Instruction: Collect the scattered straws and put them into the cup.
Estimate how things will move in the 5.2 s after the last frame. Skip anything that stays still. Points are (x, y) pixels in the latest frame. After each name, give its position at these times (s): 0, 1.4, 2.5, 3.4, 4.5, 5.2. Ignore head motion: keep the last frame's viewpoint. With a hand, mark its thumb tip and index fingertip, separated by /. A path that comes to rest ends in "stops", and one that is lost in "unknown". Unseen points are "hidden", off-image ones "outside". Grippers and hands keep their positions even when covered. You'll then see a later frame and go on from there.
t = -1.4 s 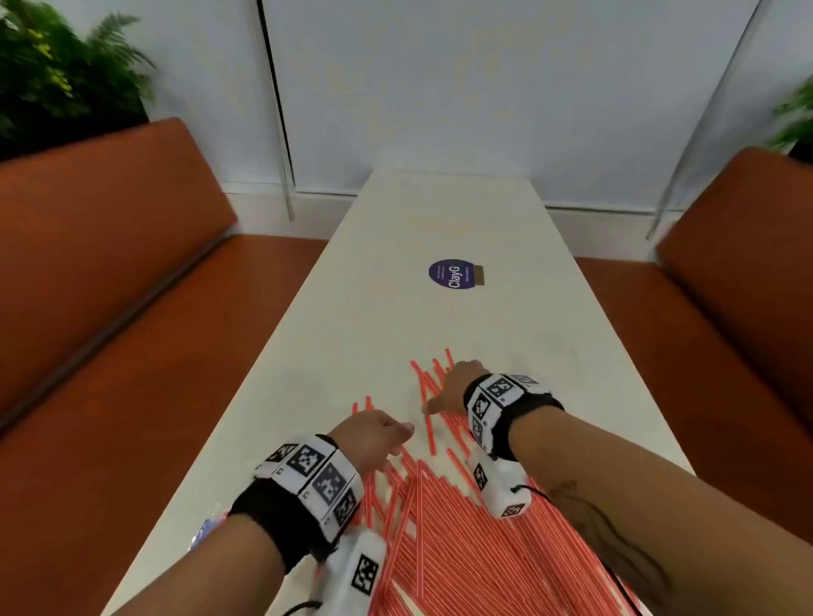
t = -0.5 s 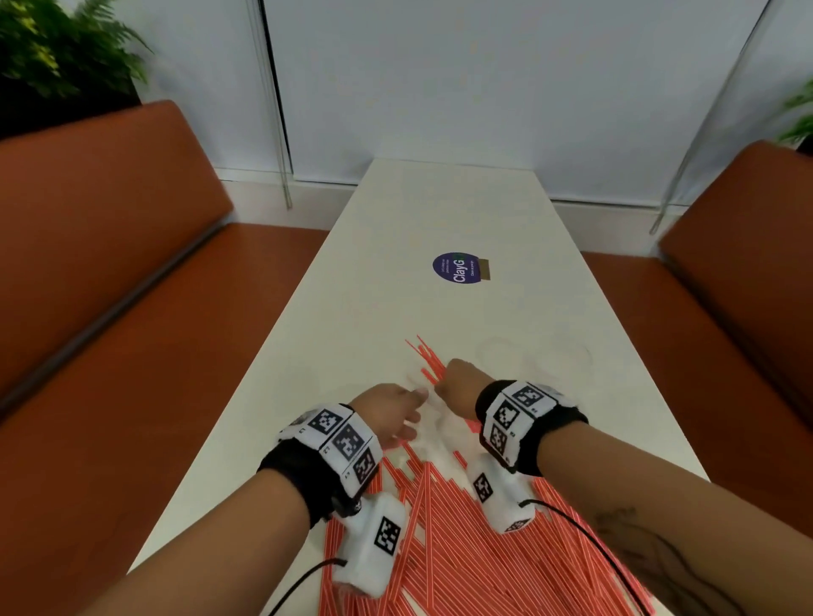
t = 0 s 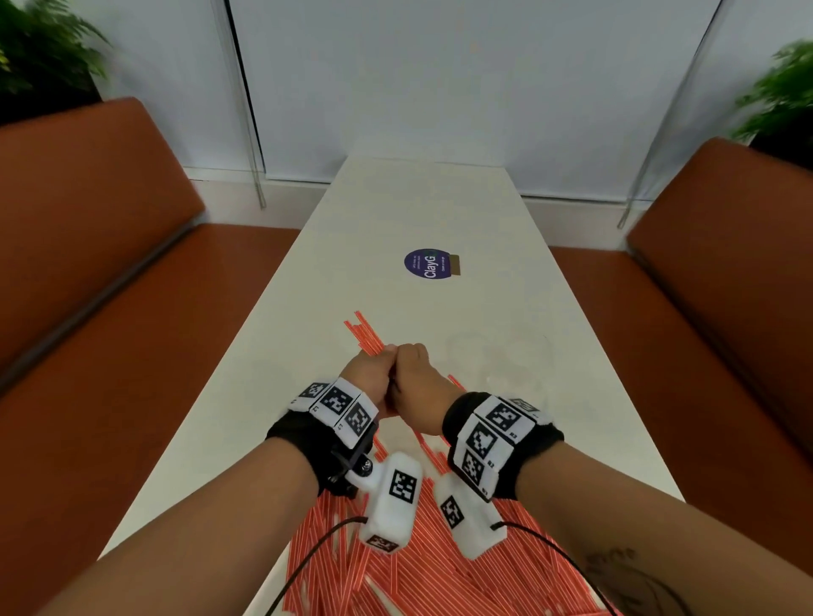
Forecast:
bunch of red straws: (385, 359) (367, 364) (348, 361) (353, 377) (370, 378) (366, 402)
left hand: (393, 347)/(411, 361) (385, 318)/(386, 338) (334, 311)/(355, 351) (367, 338)/(367, 369) (360, 321)/(372, 354) (379, 352)/(374, 383)
right hand: (399, 384)/(395, 365) (404, 367)/(418, 383) (389, 441)/(379, 424) (395, 422)/(373, 365) (387, 459)/(383, 322) (518, 472)/(543, 452)

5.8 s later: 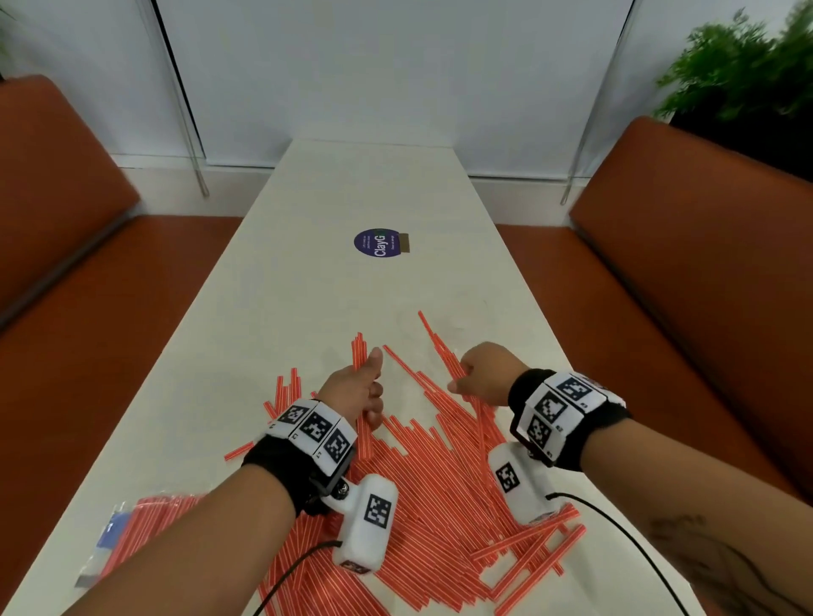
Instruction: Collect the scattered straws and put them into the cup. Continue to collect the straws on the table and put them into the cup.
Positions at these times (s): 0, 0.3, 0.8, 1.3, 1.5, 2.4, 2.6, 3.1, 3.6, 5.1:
bunch of red straws: (362, 387) (391, 349) (356, 341) (336, 350) (323, 360) (382, 350) (379, 339) (415, 303) (492, 254) (465, 320)
small bunch of red straws: (456, 368) (396, 336) hidden hidden hidden hidden hidden hidden hidden hidden
left hand: (381, 343)/(379, 374) (408, 320)/(420, 356) (357, 319)/(374, 336) (326, 323)/(335, 325) (314, 312)/(330, 328) (411, 317)/(403, 337) (393, 293)/(399, 322) (438, 290)/(442, 290) (445, 308)/(437, 289) (395, 448)/(371, 455)
right hand: (445, 383)/(469, 391) (403, 362)/(410, 377) (381, 364)/(375, 347) (429, 354)/(428, 341) (448, 310)/(456, 294) (379, 294)/(362, 288) (391, 312)/(416, 245) (416, 331)/(406, 333) (476, 232)/(470, 244) (451, 446)/(472, 448)

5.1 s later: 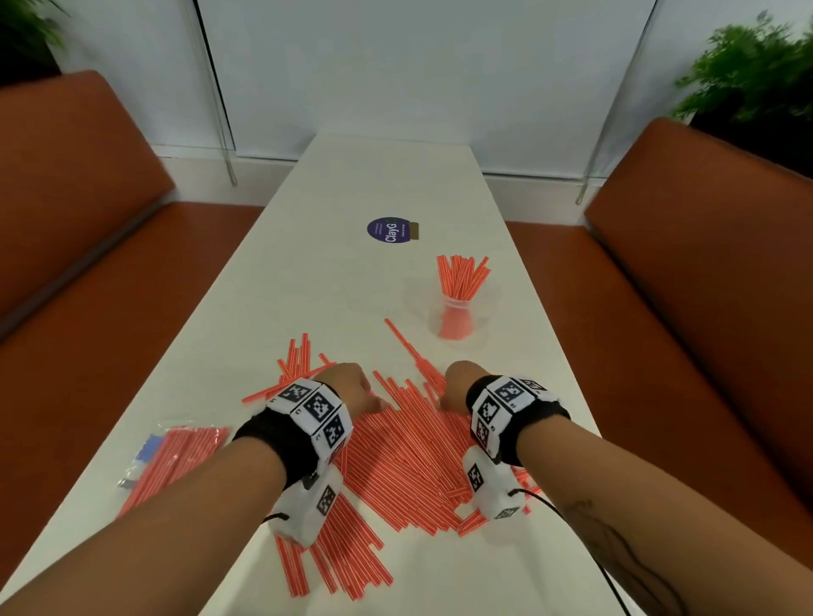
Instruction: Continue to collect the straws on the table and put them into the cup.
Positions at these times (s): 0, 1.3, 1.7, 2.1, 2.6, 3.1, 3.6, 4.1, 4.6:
bunch of red straws: (438, 384) (437, 336) (447, 337) (446, 323) (458, 290) (451, 248) (436, 263) (508, 222) (452, 286)
bunch of red straws: hidden hidden (304, 340) (299, 306) (333, 302) (392, 326) (387, 317) (365, 285) (372, 278)
right hand: (440, 406)/(459, 409) (427, 318)/(425, 319) (435, 308)/(436, 318) (436, 290)/(441, 309) (435, 244)/(444, 276) (437, 192)/(441, 245) (411, 232)/(421, 268) (506, 182)/(491, 206) (436, 251)/(451, 250)

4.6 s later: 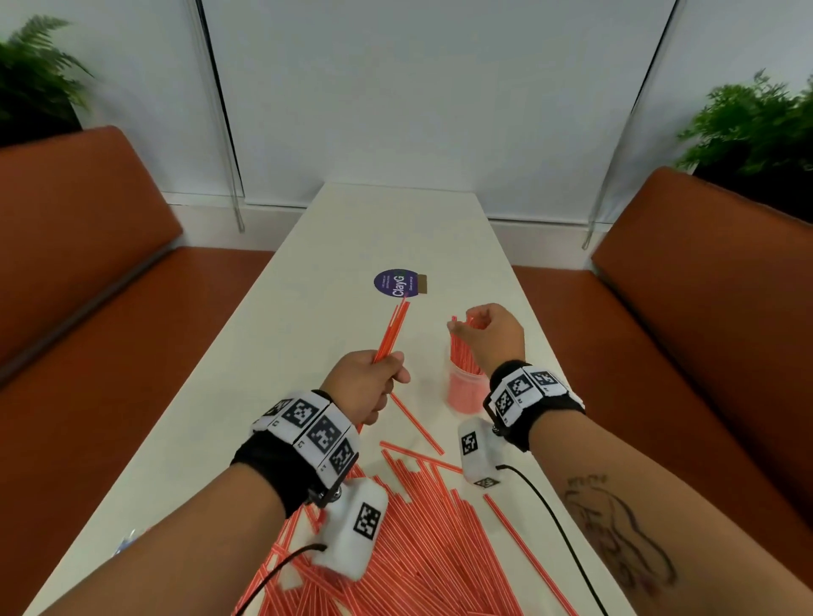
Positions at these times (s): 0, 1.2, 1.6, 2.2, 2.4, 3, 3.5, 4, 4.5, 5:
bunch of red straws: (382, 356) (408, 361) (412, 371) (417, 386) (433, 378) (485, 353) hidden hidden hidden hidden
left hand: (398, 350)/(405, 377) (405, 323)/(419, 354) (415, 340)/(425, 374) (435, 371)/(419, 404) (454, 379)/(438, 403) (414, 398)/(408, 413) (373, 460)/(352, 465) (323, 614)/(304, 534) (360, 539)/(348, 520) (396, 503)/(393, 513)
right hand: (450, 318)/(465, 315) (438, 454)/(446, 448) (422, 449)/(464, 420) (421, 358)/(417, 310) (428, 360)/(419, 363) (480, 340)/(490, 352) (486, 512)/(497, 471) (461, 610)/(465, 531) (426, 501)/(465, 509) (427, 493)/(449, 499)

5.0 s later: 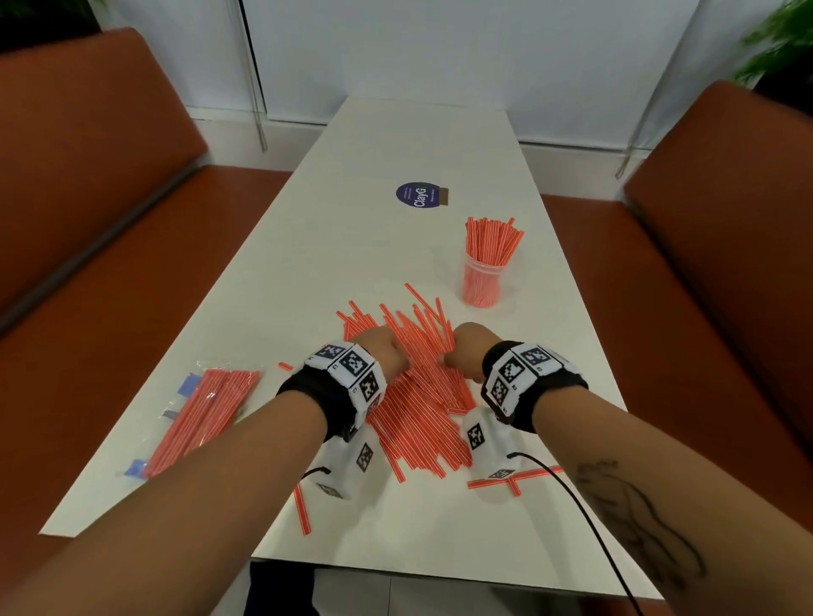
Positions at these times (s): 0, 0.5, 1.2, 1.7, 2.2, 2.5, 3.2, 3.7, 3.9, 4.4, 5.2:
bunch of red straws: (413, 349) (430, 310) (428, 321) (442, 312) (412, 307) (416, 304) (407, 328) (417, 335) (418, 338) (407, 318) (420, 323)
small bunch of red straws: hidden hidden hidden hidden hidden hidden (489, 394) (476, 328) (492, 352) (520, 365) hidden
left hand: (410, 361)/(407, 367) (440, 291)/(433, 310) (430, 305)/(438, 311) (454, 289)/(463, 307) (405, 276)/(416, 287) (413, 270)/(421, 298) (407, 296)/(421, 309) (426, 304)/(437, 329) (433, 314)/(442, 342) (418, 307)/(429, 315) (429, 300)/(434, 308)
right hand: (437, 361)/(456, 365) (437, 333)/(439, 349) (511, 399)/(529, 404) (457, 307)/(459, 324) (436, 369)/(451, 352) (442, 377)/(459, 358) (490, 392)/(502, 412) (473, 330)/(488, 344) (491, 361)/(507, 373) (524, 374)/(531, 390) (511, 409)/(514, 404)

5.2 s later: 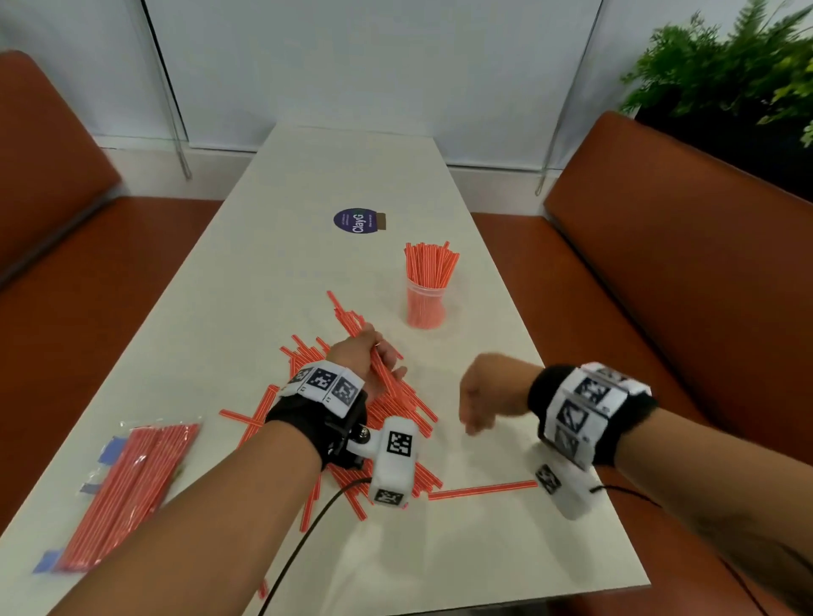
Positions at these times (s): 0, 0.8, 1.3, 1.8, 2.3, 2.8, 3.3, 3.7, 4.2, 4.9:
bunch of red straws: (368, 352) (393, 349) (357, 343) (385, 344) (380, 341) (417, 315) (462, 238) (436, 279) hidden hidden
single red straw: (483, 489) (432, 352) hidden hidden hidden hidden hidden hidden hidden hidden
left hand: (375, 328)/(380, 336) (397, 302)/(417, 335) (346, 301)/(357, 321) (410, 309)/(395, 344) (402, 312)/(391, 341) (438, 325)/(425, 344) (410, 288)/(416, 262) (412, 302)/(415, 271) (331, 344)/(320, 351) (272, 474)/(257, 458)
right hand: (464, 427)/(466, 422) (424, 347)/(430, 352) (388, 398)/(394, 378) (394, 277)/(398, 228) (388, 285)/(374, 266) (407, 295)/(418, 311) (464, 207)/(463, 217) (441, 258)/(465, 234) (399, 392)/(435, 391) (353, 449)/(377, 431)

